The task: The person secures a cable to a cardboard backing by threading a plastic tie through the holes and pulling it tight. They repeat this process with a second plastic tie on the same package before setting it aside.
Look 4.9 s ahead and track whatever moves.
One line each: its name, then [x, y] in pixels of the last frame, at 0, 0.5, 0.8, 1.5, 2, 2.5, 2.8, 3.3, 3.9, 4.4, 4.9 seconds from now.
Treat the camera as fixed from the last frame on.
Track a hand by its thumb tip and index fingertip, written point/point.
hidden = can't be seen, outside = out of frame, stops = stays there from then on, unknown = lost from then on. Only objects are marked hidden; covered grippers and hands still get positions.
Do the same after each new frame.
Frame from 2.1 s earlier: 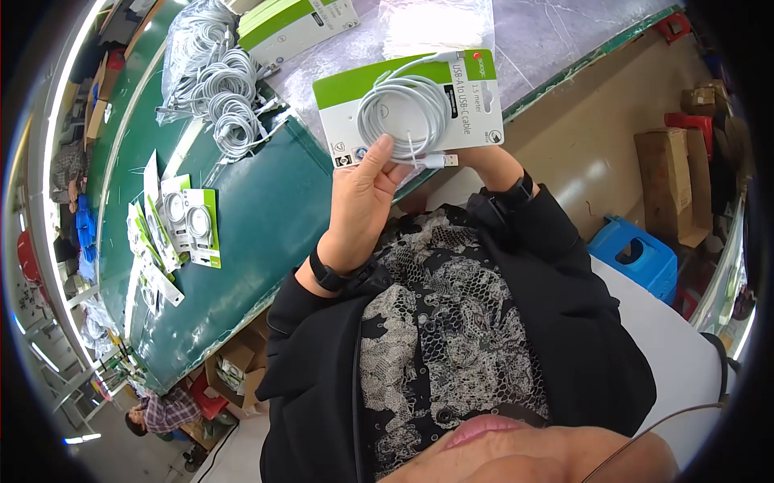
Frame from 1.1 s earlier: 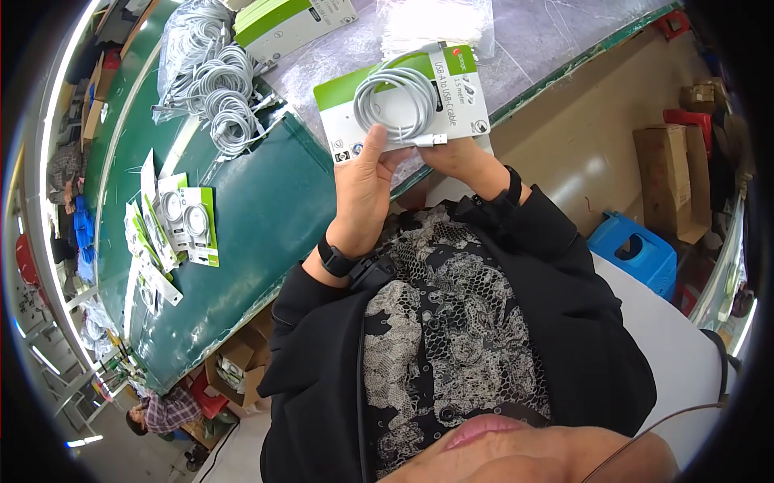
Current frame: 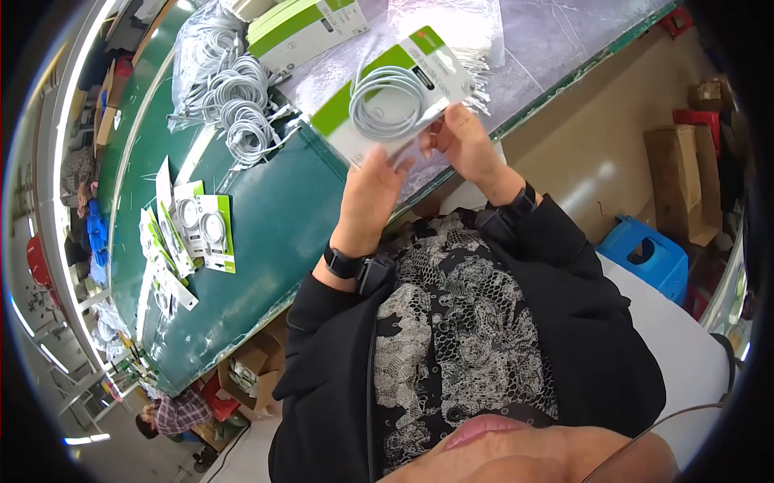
green and white cardboard backing card: [393, 99] [369, 119] [379, 115] [392, 123] [395, 122] [393, 130] [395, 133] [394, 130] [344, 141] [364, 118] [362, 104]
coiled white USB cable: [388, 103] [390, 123] [405, 126] [416, 130] [413, 124] [412, 125] [411, 129] [410, 122] [352, 138] [360, 116] [361, 98]
white plastic zip tie: hidden hidden hidden hidden hidden hidden hidden hidden hidden [460, 109] [414, 141]
left hand: [366, 139]/[381, 119] [366, 141]/[385, 130] [379, 150]/[399, 145] [387, 150]/[401, 145] [379, 140]/[393, 133] [385, 155]/[391, 138] [392, 155]/[390, 133] [388, 150]/[391, 132] [331, 167]/[330, 150] [339, 151]/[339, 136] [353, 129]/[368, 122]
right hand: [450, 112]/[421, 113] [414, 134]/[420, 112] [408, 157]/[414, 142] [406, 158]/[416, 147] [412, 157]/[413, 133] [416, 160]/[413, 125] [419, 157]/[412, 111] [422, 152]/[418, 136] [449, 76]/[445, 70] [454, 88]/[450, 89] [439, 141]/[437, 137]

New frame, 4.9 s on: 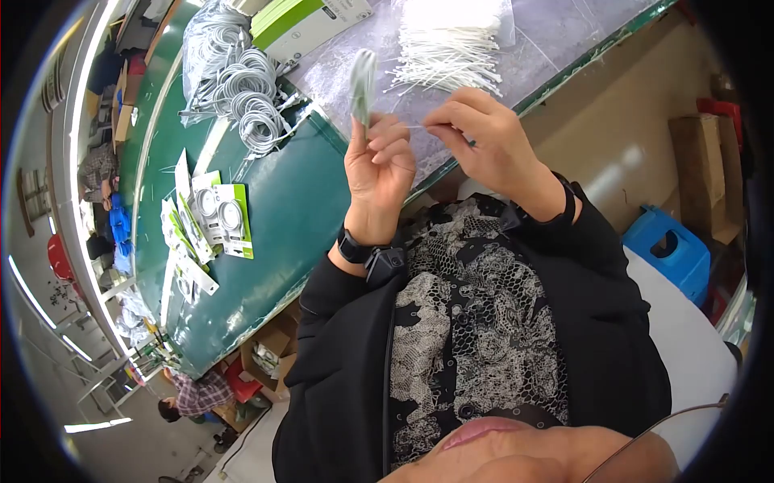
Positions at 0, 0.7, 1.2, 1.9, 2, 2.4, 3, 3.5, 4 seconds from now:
green and white cardboard backing card: [362, 91] [364, 79] [413, 89] [381, 92] [371, 99] [433, 151] [456, 171] [450, 167] [443, 168]
coiled white USB cable: [359, 85] [347, 79] [407, 89] [400, 90] [397, 98] hidden hidden hidden hidden
white plastic zip tie: hidden hidden hidden [367, 68] [351, 55] [403, 67] [488, 98] [479, 91] [470, 99]
white plastic zip tie: [414, 127] [389, 122] [413, 130] [402, 134] [398, 132] [384, 122] hidden hidden hidden
left hand: [354, 117]/[368, 109] [360, 119]/[368, 118] [378, 120]/[402, 106] [375, 133]/[376, 112] [373, 136]/[366, 116] [411, 165]/[385, 138] [412, 175]/[398, 156] [411, 168]/[401, 142] [410, 167]/[397, 140]
right hand: [440, 126]/[437, 121] [414, 123]/[413, 114] [436, 111]/[427, 92] [426, 148]/[416, 138] [424, 146]/[416, 137] [431, 139]/[423, 129] [434, 153]/[422, 131] [428, 162]/[419, 128] [436, 177]/[432, 145]

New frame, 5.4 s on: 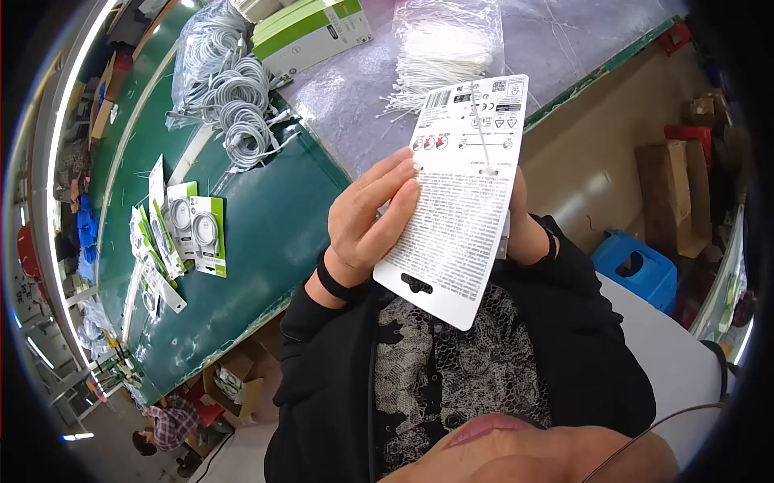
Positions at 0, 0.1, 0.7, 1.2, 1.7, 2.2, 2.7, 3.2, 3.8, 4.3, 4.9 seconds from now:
green and white cardboard backing card: [457, 199] [456, 196] [377, 127] [413, 133] [388, 115] [386, 117] [394, 125] [376, 148] [349, 181] [375, 203] [349, 190]
coiled white USB cable: hidden hidden [397, 130] [422, 140] [395, 119] [398, 119] [402, 125] [386, 142] [362, 184] [388, 209] [362, 202]
white plastic zip tie: [480, 130] [479, 128] [369, 98] [396, 110] [372, 90] [377, 91] [386, 93] hidden hidden hidden [372, 178]
white plastic zip tie: hidden hidden [395, 166] [412, 182] [400, 148] [403, 148] [396, 155] hidden hidden hidden [339, 217]
left hand: [416, 196]/[415, 181] [416, 194]/[416, 181] [369, 162]/[378, 151] [387, 162]/[406, 150] [366, 155]/[382, 143] [367, 153]/[376, 142] [358, 150]/[367, 143] [340, 137]/[362, 129] [292, 182]/[370, 134] [328, 186]/[395, 159] [293, 193]/[367, 148]
right hand: [438, 205]/[440, 165] [437, 207]/[437, 164] [478, 148]/[460, 124] [433, 150]/[411, 120] [418, 155]/[412, 144] [413, 145]/[408, 137] [424, 129]/[413, 119] [421, 189]/[405, 171] [394, 219]/[366, 220] [404, 238]/[378, 229] [412, 185]/[415, 163]

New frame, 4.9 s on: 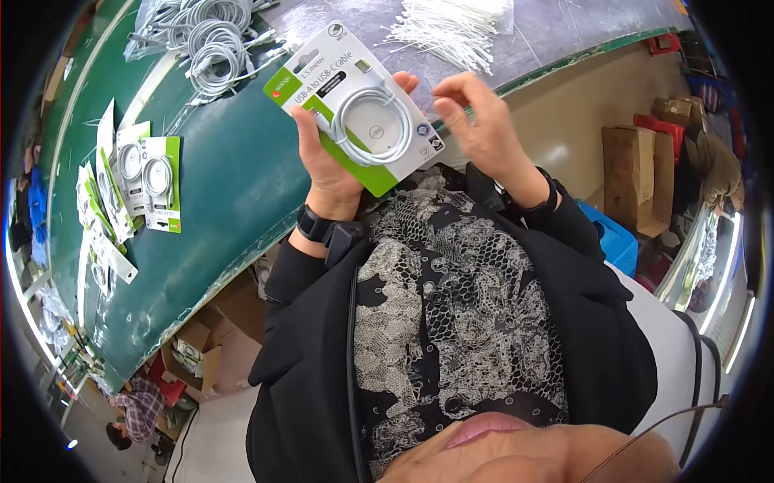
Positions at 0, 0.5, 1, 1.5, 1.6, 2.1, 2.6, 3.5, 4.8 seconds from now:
green and white cardboard backing card: [357, 109] [374, 63] [369, 58] [331, 76] [333, 73] [364, 43] [377, 28] [369, 35] [374, 38]
coiled white USB cable: [371, 124] [394, 84] [388, 84] [340, 96] [341, 94] [359, 47] hidden hidden hidden
white plastic zip tie: [387, 97] hidden hidden hidden hidden hidden [404, 10] [389, 15] [396, 23]
white plastic zip tie: [341, 140] hidden hidden hidden hidden hidden [417, 63] [421, 69] [405, 64]
white plastic zip tie: hidden hidden hidden hidden [432, 47] [479, 63] [418, 72] [443, 56] [400, 84]
left hand: [288, 106]/[380, 66] [333, 99]/[328, 80] [385, 106]/[378, 83] [342, 118]/[337, 100] [345, 116]/[339, 98] [352, 75]/[364, 63] [365, 71]/[381, 67] [368, 75]/[375, 79] [371, 78]/[379, 79]
right hand: [433, 111]/[436, 88] [413, 79]/[420, 67] [401, 80]/[412, 69] [442, 42]/[443, 37] [442, 42]/[443, 36] [485, 69]/[479, 64] [460, 81]/[459, 72] [453, 73]/[450, 69] [425, 89]/[426, 80]

